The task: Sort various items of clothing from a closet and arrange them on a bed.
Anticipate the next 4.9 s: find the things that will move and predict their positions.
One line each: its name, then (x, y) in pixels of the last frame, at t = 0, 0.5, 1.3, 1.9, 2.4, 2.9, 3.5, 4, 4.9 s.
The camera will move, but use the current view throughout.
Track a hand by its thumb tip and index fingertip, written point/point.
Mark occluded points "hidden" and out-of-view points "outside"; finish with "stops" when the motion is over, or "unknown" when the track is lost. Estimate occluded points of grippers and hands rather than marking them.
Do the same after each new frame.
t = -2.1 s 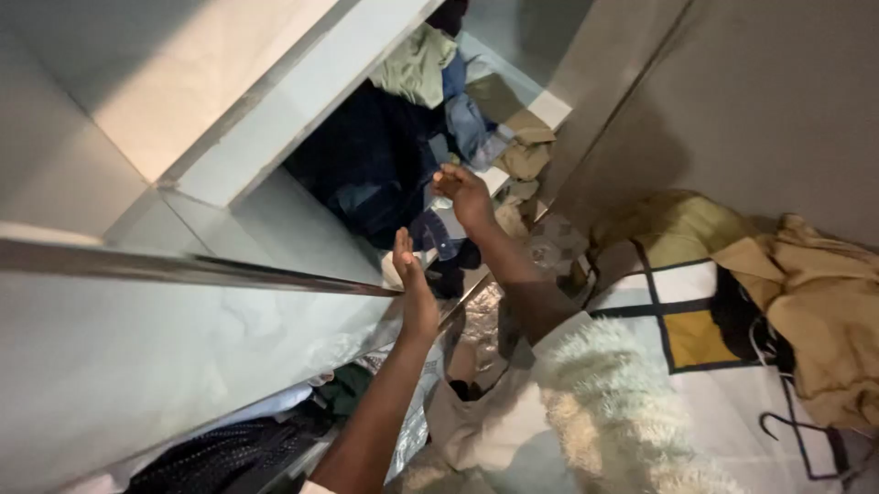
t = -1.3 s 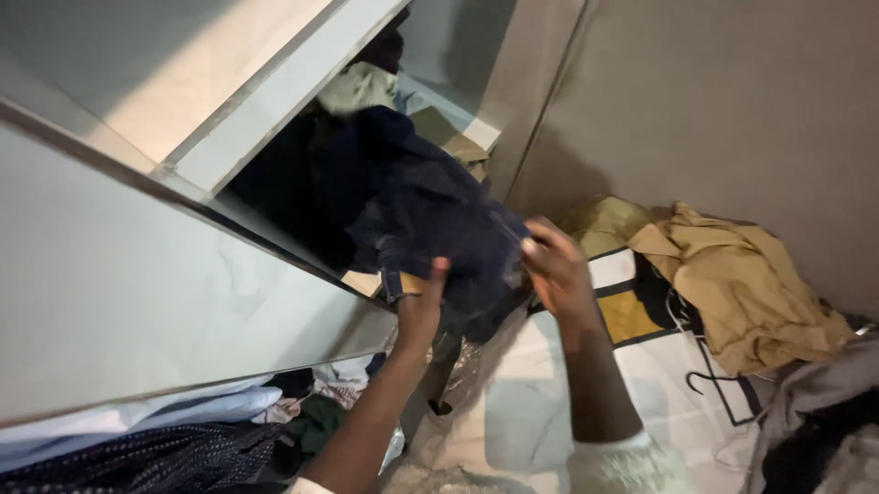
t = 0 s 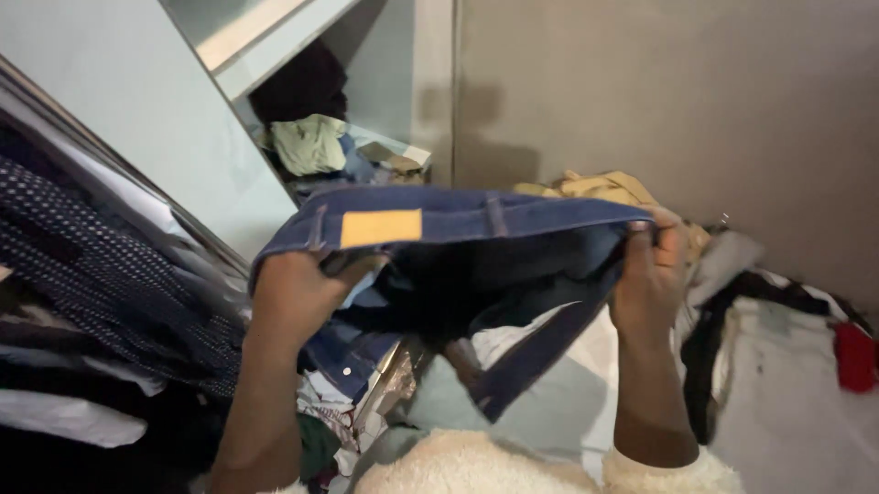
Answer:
dark blue jeans: (453, 268) (411, 346) (333, 436) outside outside outside outside (701, 452) (591, 370)
left hand: (382, 261)/(362, 224) (323, 301)/(317, 268) (263, 251)/(267, 252) (357, 390)/(367, 399) (526, 356)/(527, 351) (601, 438)/(613, 427) outside (600, 277)/(571, 224) (463, 415)/(455, 425)
right hand: (647, 223)/(639, 214) (547, 317)/(539, 303) outside/(502, 491) outside outside outside outside outside outside

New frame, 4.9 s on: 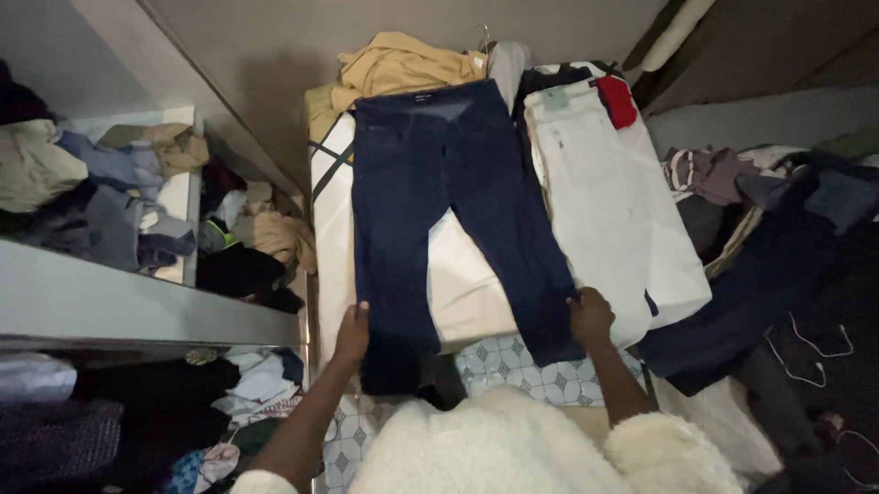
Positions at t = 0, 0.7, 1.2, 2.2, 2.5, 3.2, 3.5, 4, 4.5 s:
dark blue jeans: (446, 199) (453, 236) (463, 229) (447, 218) (451, 228) (459, 231) (452, 234) (449, 230) (449, 237)
left hand: (366, 304)/(368, 316) (336, 359)/(332, 364) (348, 380)/(349, 390) (347, 333)/(355, 343) (352, 343)/(353, 361) (351, 337)/(352, 358) (354, 339)/(354, 355) (355, 337)/(355, 357) (387, 226)/(377, 231)
right hand: (569, 300)/(581, 292) (587, 311)/(595, 302) (362, 346)/(346, 348) (453, 197)/(456, 176) (480, 194)/(489, 184) (517, 206)/(510, 204) (474, 193)/(482, 197) (455, 171)/(455, 173) (504, 193)/(521, 189)

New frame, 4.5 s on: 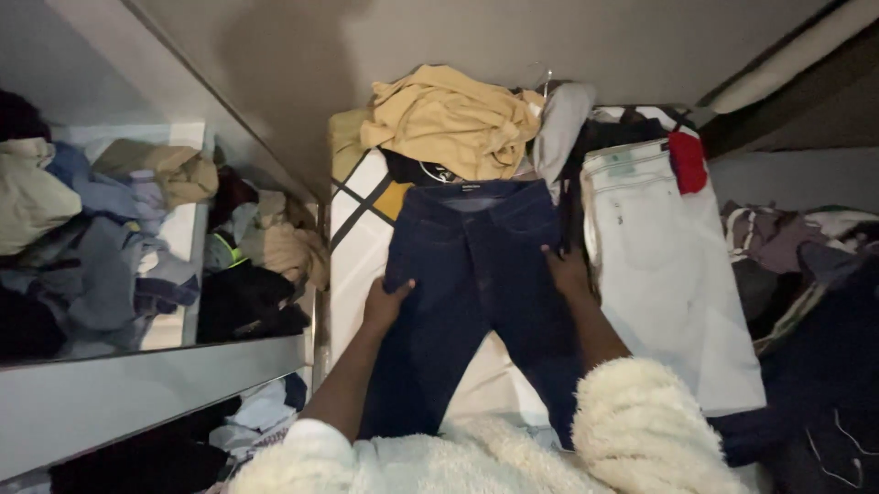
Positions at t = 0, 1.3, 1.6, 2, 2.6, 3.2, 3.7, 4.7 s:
dark blue jeans: (481, 295) (579, 421) (616, 452) (752, 479) outside outside outside outside
left hand: (415, 284)/(403, 282) (480, 291)/(467, 288) (516, 292)/(508, 308) (682, 472)/(693, 413) outside outside outside outside
right hand: (544, 248)/(563, 244) outside/(780, 483) outside outside outside outside outside outside

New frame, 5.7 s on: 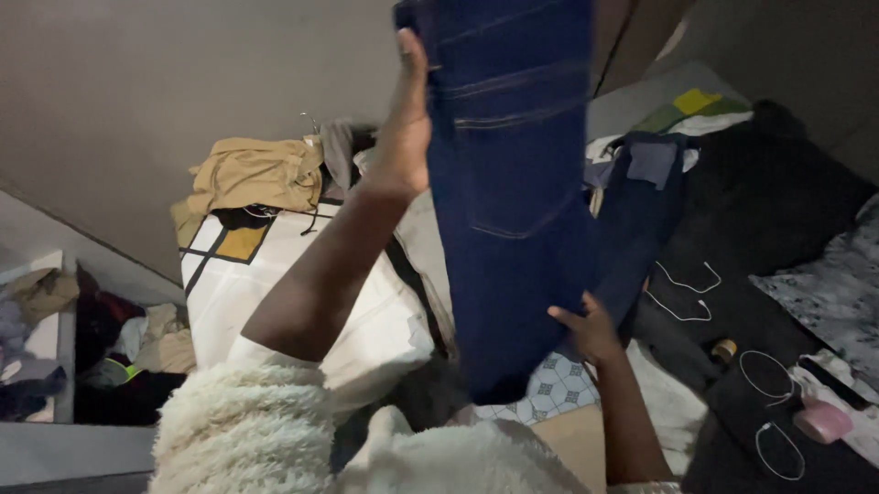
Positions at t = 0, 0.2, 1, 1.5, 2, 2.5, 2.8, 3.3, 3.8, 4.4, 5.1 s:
dark blue jeans: (515, 206) (485, 218) (461, 227) (438, 147) stops
left hand: (399, 61)/(412, 38) (352, 81)/(364, 32) (362, 269)/(365, 277) (321, 304)/(330, 307) (299, 347)/(311, 343) (201, 435)/(211, 423) (97, 459)/(113, 439) outside/(5, 434) outside outside outside
right hand: (548, 309)/(561, 288) (558, 298)/(563, 278) (470, 300)/(500, 275) (475, 300)/(482, 288) (428, 296)/(430, 283) (340, 306)/(342, 294) (238, 304)/(245, 294) (145, 299)/(159, 291) (98, 240)/(109, 244) (46, 222)/(56, 228) outside

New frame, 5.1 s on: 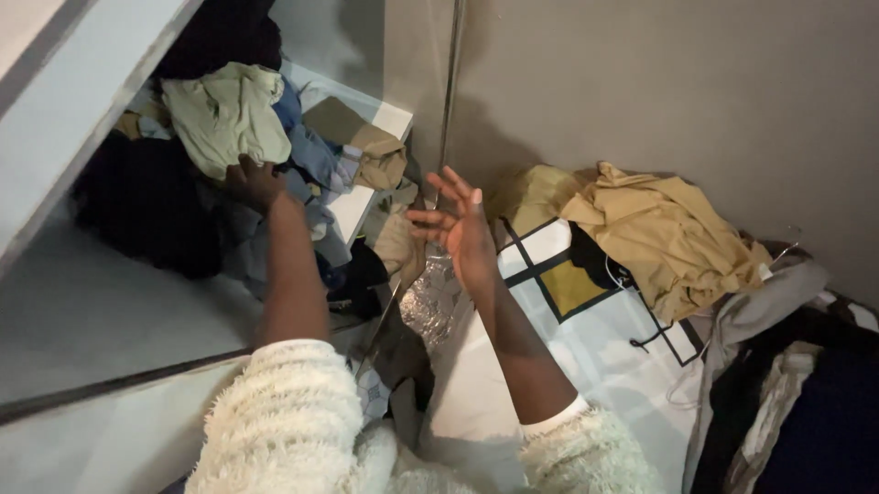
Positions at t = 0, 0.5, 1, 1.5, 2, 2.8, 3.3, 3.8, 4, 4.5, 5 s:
pale yellow drawstring trousers: (227, 117) (194, 111) (181, 69) (378, 171) (418, 183) (512, 325) (575, 404) (577, 405) (552, 429) (479, 433) outside
left hand: (248, 165)/(235, 158) (210, 141)/(201, 151) (137, 97)/(113, 93) (405, 260)/(408, 241) (356, 224)/(356, 211) (419, 226)/(429, 222) (402, 370)/(399, 379) (566, 491)/(557, 446) (552, 448)/(554, 421) outside/(461, 440) outside
right hand: (478, 193)/(445, 169) (481, 197)/(459, 188) (501, 213)/(473, 206) (454, 214)/(450, 206) (500, 192)/(514, 161) (723, 423)/(709, 384) outside/(668, 490) (559, 483)/(542, 463) (569, 483)/(565, 467) (573, 469)/(590, 446) outside

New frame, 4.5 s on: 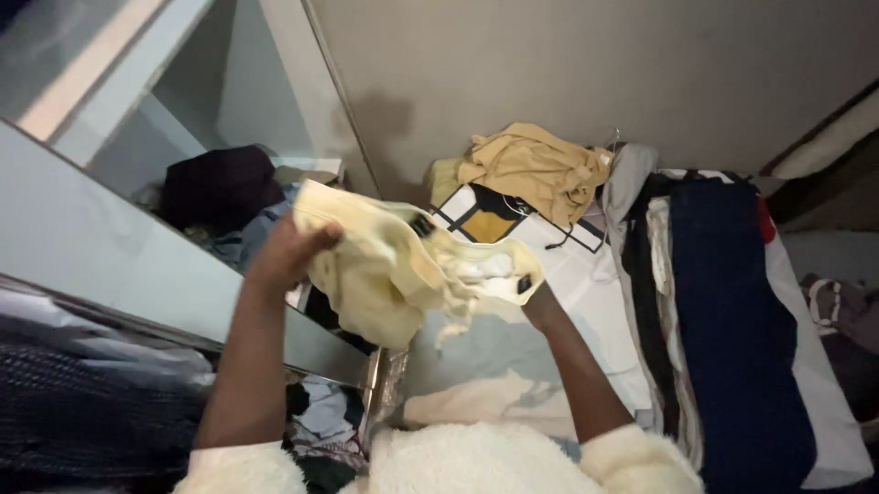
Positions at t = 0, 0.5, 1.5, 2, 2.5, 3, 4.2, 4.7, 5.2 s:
pale yellow drawstring trousers: (405, 268) (342, 325) outside outside outside outside outside (862, 448) (824, 450)
left hand: (336, 228)/(349, 210) (178, 238)/(137, 204) (294, 335)/(281, 295) (623, 383)/(587, 328) outside/(866, 456) outside outside outside outside
right hand: (499, 286)/(501, 262) (491, 318)/(492, 290) (742, 471)/(710, 423) outside outside outside outside outside/(771, 474) outside

